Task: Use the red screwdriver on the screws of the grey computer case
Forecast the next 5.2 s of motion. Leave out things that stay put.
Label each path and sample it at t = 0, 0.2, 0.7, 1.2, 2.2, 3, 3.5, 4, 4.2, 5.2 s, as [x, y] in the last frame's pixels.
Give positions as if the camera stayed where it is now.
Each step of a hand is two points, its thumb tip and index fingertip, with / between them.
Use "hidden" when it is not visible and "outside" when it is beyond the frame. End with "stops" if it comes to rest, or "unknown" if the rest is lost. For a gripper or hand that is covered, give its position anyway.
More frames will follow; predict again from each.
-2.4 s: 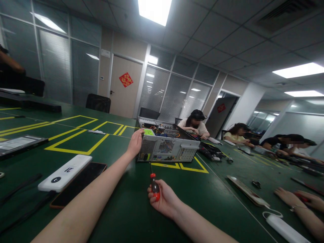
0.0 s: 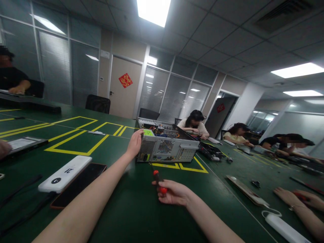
right hand: [158, 184]/[155, 182] [158, 182]/[156, 182] [159, 187]/[153, 180] [159, 180]/[155, 182] [159, 180]/[162, 176] [164, 177]/[163, 183] [163, 177]/[162, 183] [164, 177]/[161, 182] stops

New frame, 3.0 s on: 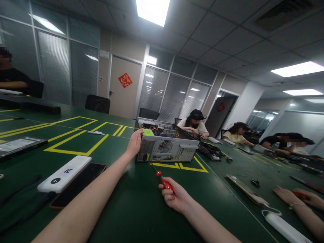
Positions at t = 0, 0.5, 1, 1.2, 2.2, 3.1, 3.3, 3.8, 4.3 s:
red and black screwdriver: [162, 178] [161, 179] [162, 178] [160, 180] [161, 180] [160, 180] [160, 180] [161, 179] [156, 185]
left hand: [140, 135]/[144, 133] [139, 135]/[144, 133] [140, 135]/[144, 133] [140, 135]/[144, 133] [140, 135]/[144, 133] [140, 135]/[144, 133] [140, 135]/[144, 133] [140, 133]/[144, 133] [109, 170]/[112, 162]
right hand: [164, 176]/[163, 182] [163, 176]/[161, 182] [164, 176]/[161, 181] [163, 177]/[158, 182] [163, 177]/[159, 180] [162, 177]/[157, 181] [162, 178]/[156, 180] [164, 177]/[160, 180] [157, 181]/[155, 186]

